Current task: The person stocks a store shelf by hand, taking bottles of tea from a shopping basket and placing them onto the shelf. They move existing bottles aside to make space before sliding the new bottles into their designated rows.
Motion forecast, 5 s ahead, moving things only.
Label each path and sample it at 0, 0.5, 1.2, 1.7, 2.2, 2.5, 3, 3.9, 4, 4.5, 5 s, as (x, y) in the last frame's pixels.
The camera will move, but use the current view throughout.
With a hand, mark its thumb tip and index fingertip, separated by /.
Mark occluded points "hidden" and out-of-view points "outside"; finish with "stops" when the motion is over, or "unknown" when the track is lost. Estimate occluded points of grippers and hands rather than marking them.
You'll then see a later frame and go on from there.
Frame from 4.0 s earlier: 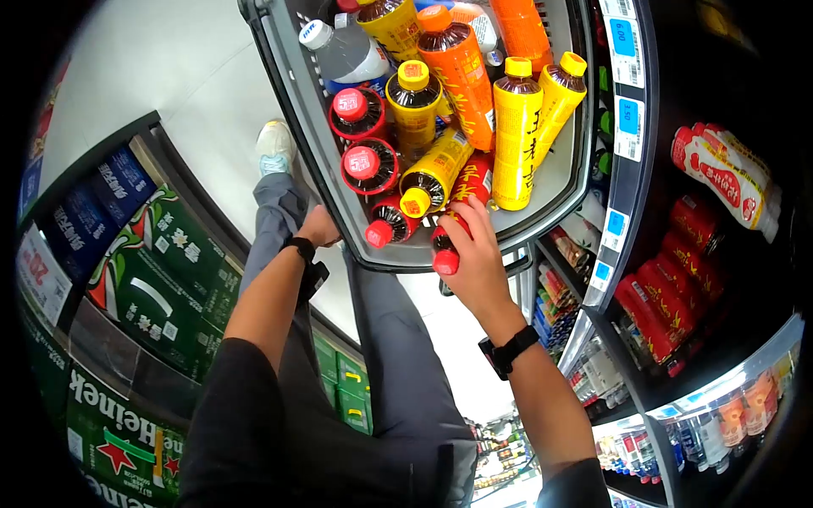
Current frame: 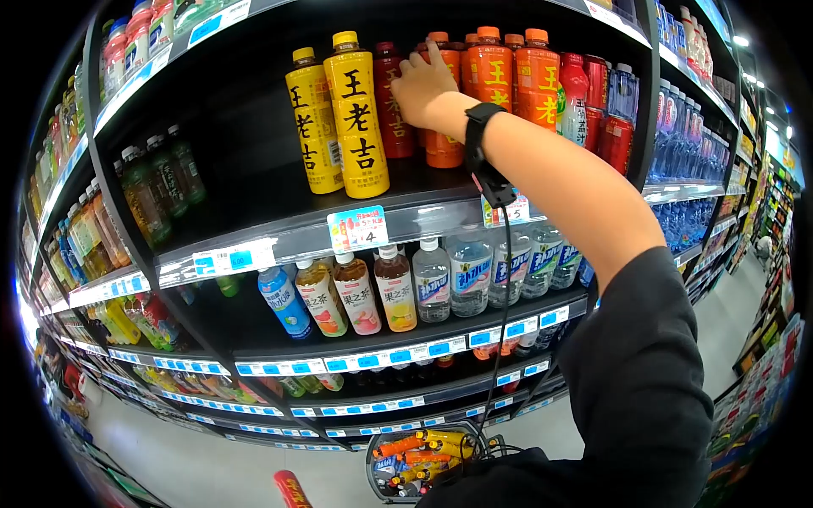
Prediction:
red herbal tea bottle: hidden (248, 447) (377, 201) (423, 112) (409, 116) (398, 108) (398, 105) (397, 91) (399, 93) (406, 92) hidden

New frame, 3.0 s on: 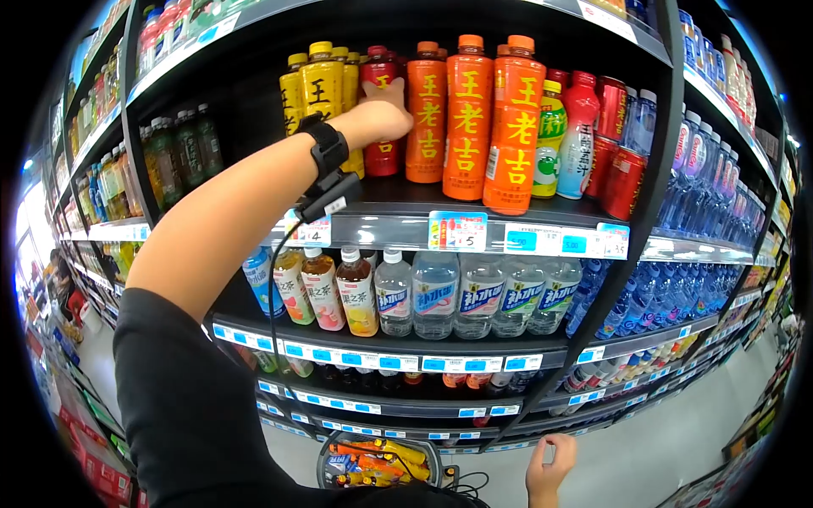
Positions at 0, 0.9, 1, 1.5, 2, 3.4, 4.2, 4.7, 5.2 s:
red herbal tea bottle: hidden hidden hidden hidden hidden (384, 493) (384, 494) (374, 494) (360, 495)
red herbal tea bottle: hidden hidden hidden hidden hidden (371, 489) (373, 489) (361, 491) (347, 491)
left hand: (405, 115)/(398, 82) (407, 128)/(401, 120) (409, 133)/(403, 120) (403, 134)/(404, 117) (297, 374)/(299, 363) (380, 498)/(376, 489) (384, 502)/(378, 499) (375, 504)/(368, 503) (361, 506)/(354, 505)
right hand: (544, 439)/(547, 438) (531, 452)/(533, 450) (531, 453)/(534, 451) (516, 450)/(518, 448) (476, 448)/(477, 446) outside outside/(403, 505) (412, 497)/(413, 495) (409, 502)/(410, 501)

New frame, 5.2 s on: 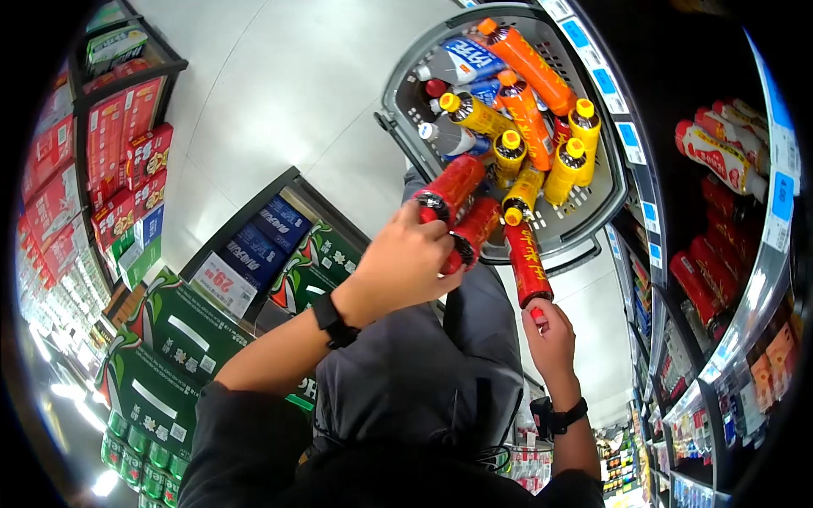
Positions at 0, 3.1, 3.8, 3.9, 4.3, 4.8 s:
red herbal tea bottle: (473, 232) hidden (253, 500) outside hidden hidden
red herbal tea bottle: (450, 190) hidden (165, 476) (171, 501) hidden hidden

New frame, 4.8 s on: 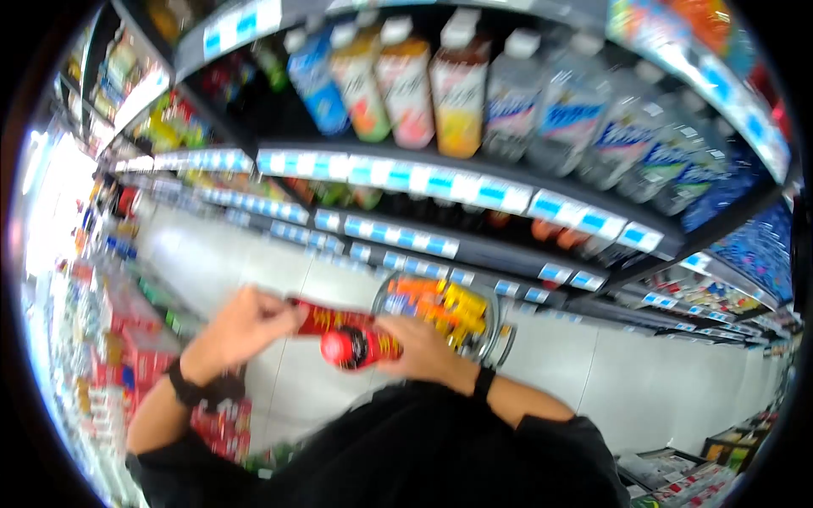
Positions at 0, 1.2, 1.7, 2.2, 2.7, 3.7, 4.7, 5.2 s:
red herbal tea bottle: (327, 319) (300, 358) (309, 355) (377, 341) (529, 214) hidden (401, 167) hidden
left hand: (303, 314)/(288, 330) (287, 346)/(289, 345) (303, 337)/(301, 336) (348, 364)/(333, 352) (512, 409)/(643, 36) outside (453, 235)/(413, 137) (440, 282)/(415, 194)

